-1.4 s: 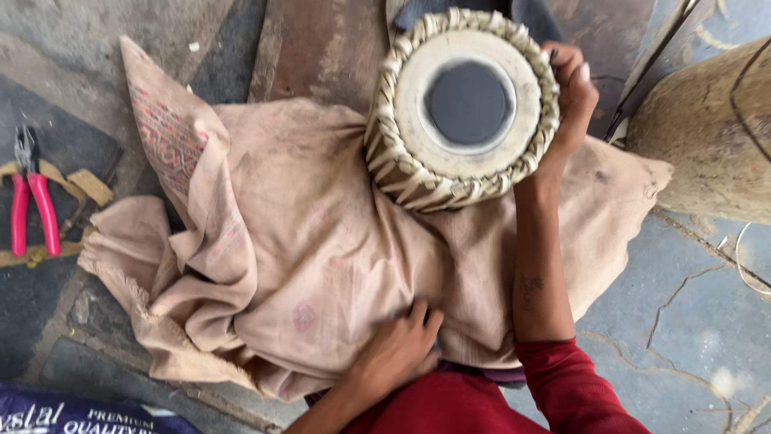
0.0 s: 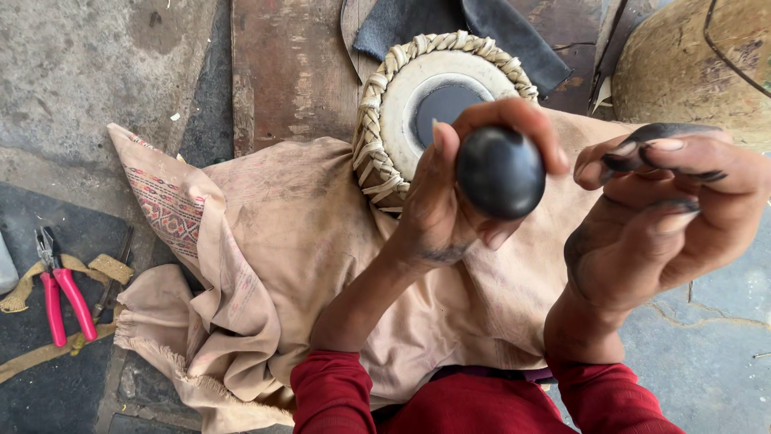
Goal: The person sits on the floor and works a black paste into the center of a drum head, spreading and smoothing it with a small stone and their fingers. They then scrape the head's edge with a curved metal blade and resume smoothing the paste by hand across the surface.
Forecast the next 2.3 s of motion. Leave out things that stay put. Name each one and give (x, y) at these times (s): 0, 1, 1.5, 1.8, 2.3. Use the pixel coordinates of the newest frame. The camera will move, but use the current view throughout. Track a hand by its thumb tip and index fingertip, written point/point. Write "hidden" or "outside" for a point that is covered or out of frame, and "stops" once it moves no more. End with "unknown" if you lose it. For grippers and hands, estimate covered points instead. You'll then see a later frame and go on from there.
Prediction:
smooth black polishing stone: (500, 172) (541, 231) (574, 216) (594, 245) (475, 148)
left hand: (426, 121)/(526, 144) (546, 300)/(539, 224) (582, 265)/(536, 213) (577, 292)/(544, 235) (400, 44)/(382, 41)
right hand: (654, 226)/(682, 166) (738, 160)/(738, 110) outside/(763, 146) outside/(730, 133) (493, 101)/(506, 67)

